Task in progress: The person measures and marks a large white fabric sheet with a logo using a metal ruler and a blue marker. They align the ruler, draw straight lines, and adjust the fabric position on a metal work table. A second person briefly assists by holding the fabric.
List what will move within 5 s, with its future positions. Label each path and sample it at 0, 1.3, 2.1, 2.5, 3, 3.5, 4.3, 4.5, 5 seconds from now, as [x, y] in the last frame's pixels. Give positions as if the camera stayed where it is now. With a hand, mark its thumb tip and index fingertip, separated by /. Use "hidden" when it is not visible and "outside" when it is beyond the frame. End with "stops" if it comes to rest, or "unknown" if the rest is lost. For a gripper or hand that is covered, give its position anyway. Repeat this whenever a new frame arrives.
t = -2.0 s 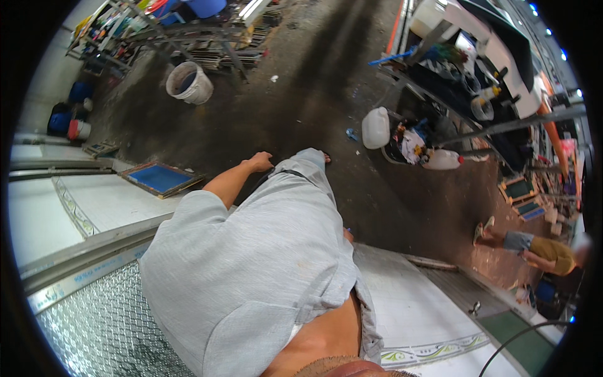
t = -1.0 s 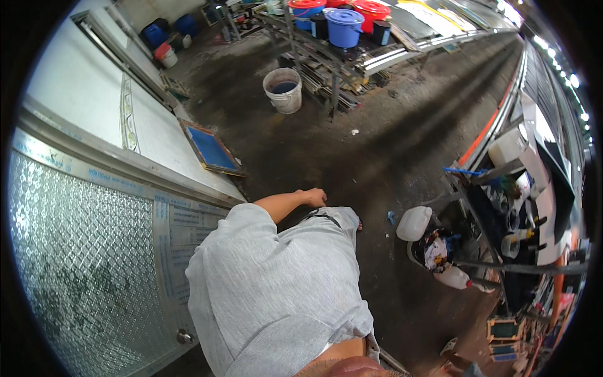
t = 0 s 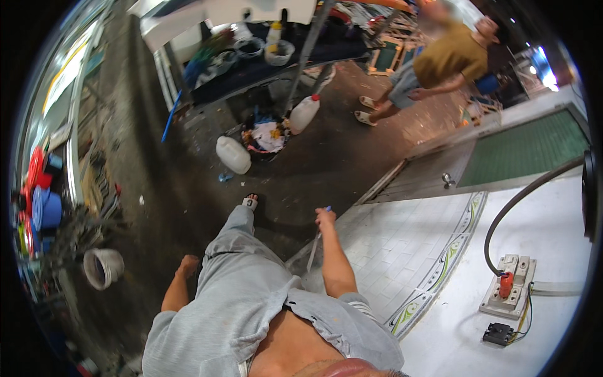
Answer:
blue pen: [327, 209] [405, 161] [426, 127] [436, 124] hidden hidden hidden hidden hidden
long metal ruler: [314, 249] hidden hidden hidden [427, 127] [443, 113] [455, 72] [458, 63] [461, 44]
left hand: [199, 260]/[198, 261] [293, 157]/[292, 159] [377, 102]/[372, 102] [393, 102]/[394, 100] [411, 88]/[409, 89] [416, 73]/[416, 74] [444, 78]/[441, 78] [458, 112]/[457, 114] [463, 129]/[462, 129]
right hand: [316, 209]/[321, 209] [401, 156]/[400, 158] [421, 125]/[421, 127] [432, 122]/[433, 123] [428, 132]/[427, 134] [443, 115]/[442, 115] [459, 48]/[458, 49] [457, 44]/[457, 45] [463, 50]/[463, 51]

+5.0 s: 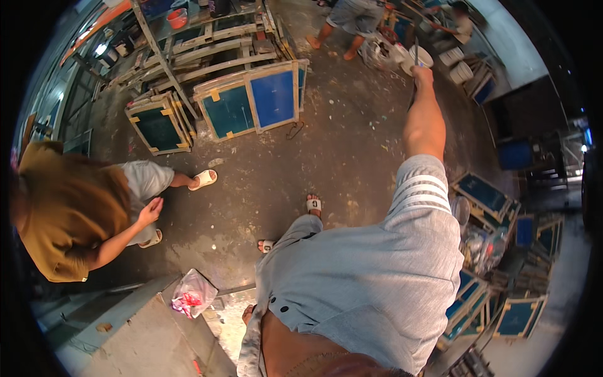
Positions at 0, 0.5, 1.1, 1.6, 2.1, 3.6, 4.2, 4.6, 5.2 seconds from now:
blue pen: hidden hidden [161, 164] [101, 203] [70, 231] [47, 204] [44, 150] [48, 122] [54, 92]
long metal ruler: [416, 53] [264, 99] [152, 171] [98, 210] [69, 237] hidden hidden hidden hidden
left hand: [251, 304]/[256, 302] [195, 271]/[197, 272] [173, 280]/[177, 278] [79, 266]/[82, 265] [100, 288]/[104, 289] unknown
right hand: [418, 73]/[421, 77] [270, 157]/[275, 155] [160, 170]/[164, 165] [121, 202]/[125, 197] [70, 234]/[72, 230] [46, 206]/[47, 207] [44, 152]/[44, 153] [48, 125]/[48, 125] [59, 93]/[59, 93]

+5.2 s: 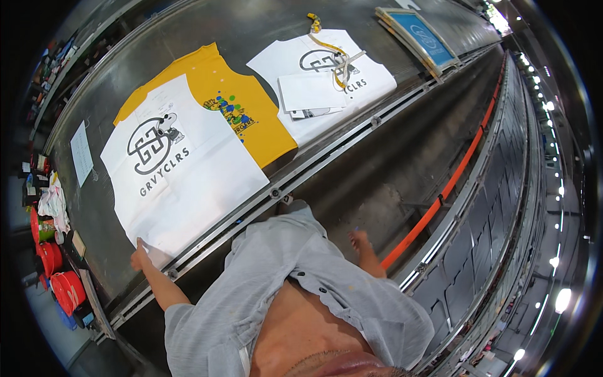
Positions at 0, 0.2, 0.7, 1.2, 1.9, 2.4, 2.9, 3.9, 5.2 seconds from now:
blue pen: [352, 232] [374, 204] [358, 228] [363, 228] [370, 227] hidden hidden [392, 218] [286, 121]
long metal ruler: hidden hidden hidden hidden hidden hidden hidden [376, 236] [297, 100]
white shirt-shaped logo sheet: [177, 170] [178, 170] [177, 170] [171, 174] [182, 158] [176, 133] [116, 205] [111, 205] [111, 205]
creased white logo sheet with handwritten notes: [311, 94] [311, 94] [311, 94] hidden hidden hidden hidden [310, 92] [198, 150]
left hand: [140, 237]/[137, 255] [143, 239]/[143, 254] [143, 240]/[142, 259] [145, 226]/[136, 246] [129, 219]/[122, 217] [128, 180]/[119, 178] [83, 227]/[76, 236] [285, 100]/[273, 94] [184, 161]/[176, 172]
right hand: [348, 231]/[349, 235] [371, 204]/[373, 209] [350, 229]/[350, 231] [362, 223]/[363, 227] [364, 224]/[364, 228] [362, 227]/[363, 232] [365, 224]/[366, 229] [385, 212]/[384, 218] [280, 125]/[284, 119]

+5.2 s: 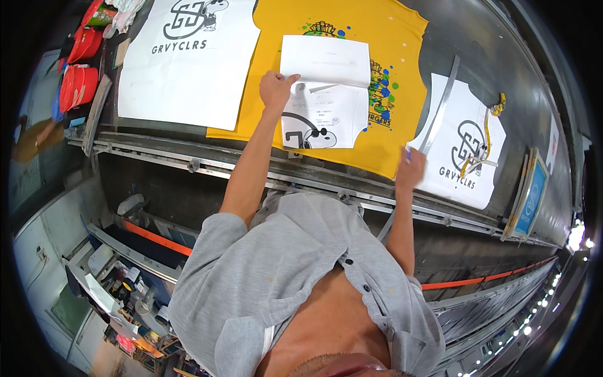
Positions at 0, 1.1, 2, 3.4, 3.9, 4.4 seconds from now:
blue pen: [407, 152] hidden [461, 83] [443, 117] [427, 127] [367, 146]
long metal ruler: [427, 141] [441, 125] stops
creased white logo sheet with handwritten notes: [324, 92] [400, 81] [412, 115] [356, 47] [346, 79] [341, 58]
left hand: [298, 79]/[280, 79] [343, 18]/[361, 1] [445, 91]/[458, 38] outside [335, 81]/[334, 51] [352, 55]/[353, 33]

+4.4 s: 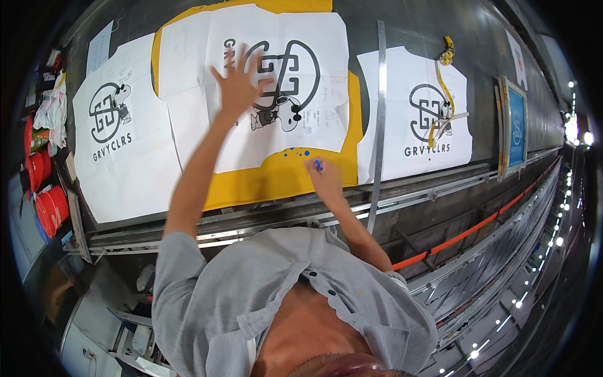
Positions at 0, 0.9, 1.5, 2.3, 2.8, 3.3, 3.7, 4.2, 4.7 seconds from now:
blue pen: [318, 165] [343, 114] [358, 54] [341, 142] [389, 174] [316, 99] [340, 130] [354, 128] [355, 131]
long metal ruler: [381, 127] [381, 127] [381, 127] [381, 127] [391, 131] [325, 92] [322, 99] [326, 86] [328, 81]
creased white logo sheet with handwritten notes: [256, 87] [256, 96] [259, 92] [259, 91] [257, 79] [256, 81] [258, 84] [267, 88] [270, 88]
left hand: [266, 78]/[257, 53] [295, 98]/[289, 76] [295, 98]/[295, 73] [303, 94]/[298, 69] [318, 84]/[313, 62] [311, 72]/[303, 51] [310, 97]/[307, 58] [298, 78]/[304, 55] [302, 83]/[309, 54]
right hand: [306, 160]/[308, 156] [338, 118]/[346, 111] [344, 61]/[357, 64] [342, 142]/[345, 128] [379, 168]/[387, 164] [312, 99]/[322, 91] [333, 125]/[343, 112] [342, 121]/[352, 107] [343, 123]/[353, 109]

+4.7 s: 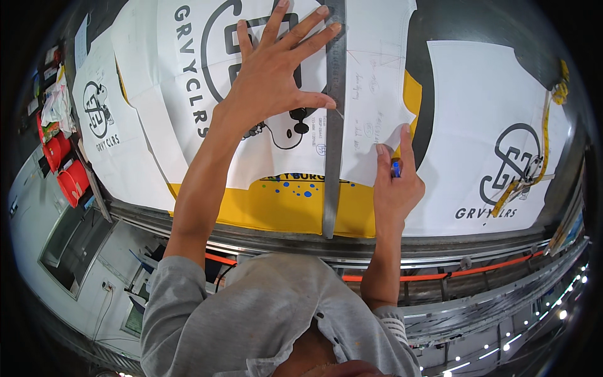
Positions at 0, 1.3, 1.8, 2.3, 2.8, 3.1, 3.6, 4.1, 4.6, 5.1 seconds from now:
blue pen: [396, 168] [397, 173] [397, 172] [398, 175] [397, 166] [421, 205] [456, 150] [401, 5] [388, 14] [359, 194]
long metal ruler: [334, 118] [335, 123] [336, 120] [336, 120] [336, 121] [336, 120] [338, 116] [338, 101] [339, 110] [337, 124]
creased white logo sheet with handwritten notes: [259, 85] [266, 89] [264, 87] [264, 88] [262, 88] [260, 85] [259, 84] [252, 71] [253, 78] [254, 87]
left hand: [317, 75]/[333, 22] [321, 81]/[327, 27] [321, 77]/[325, 27] [316, 75]/[321, 30] [298, 68]/[330, 25] [302, 68]/[331, 25] [309, 70]/[329, 26] [332, 105]/[339, 29] [332, 102]/[340, 30] [324, 88]/[335, 24]
right hand: [381, 150]/[403, 129] [380, 152]/[404, 130] [382, 152]/[405, 130] [382, 153]/[405, 132] [382, 148]/[404, 127] [424, 188]/[416, 175] [498, 128]/[449, 95] outside/[393, 1] [370, 6]/[379, 8] [354, 187]/[362, 190]

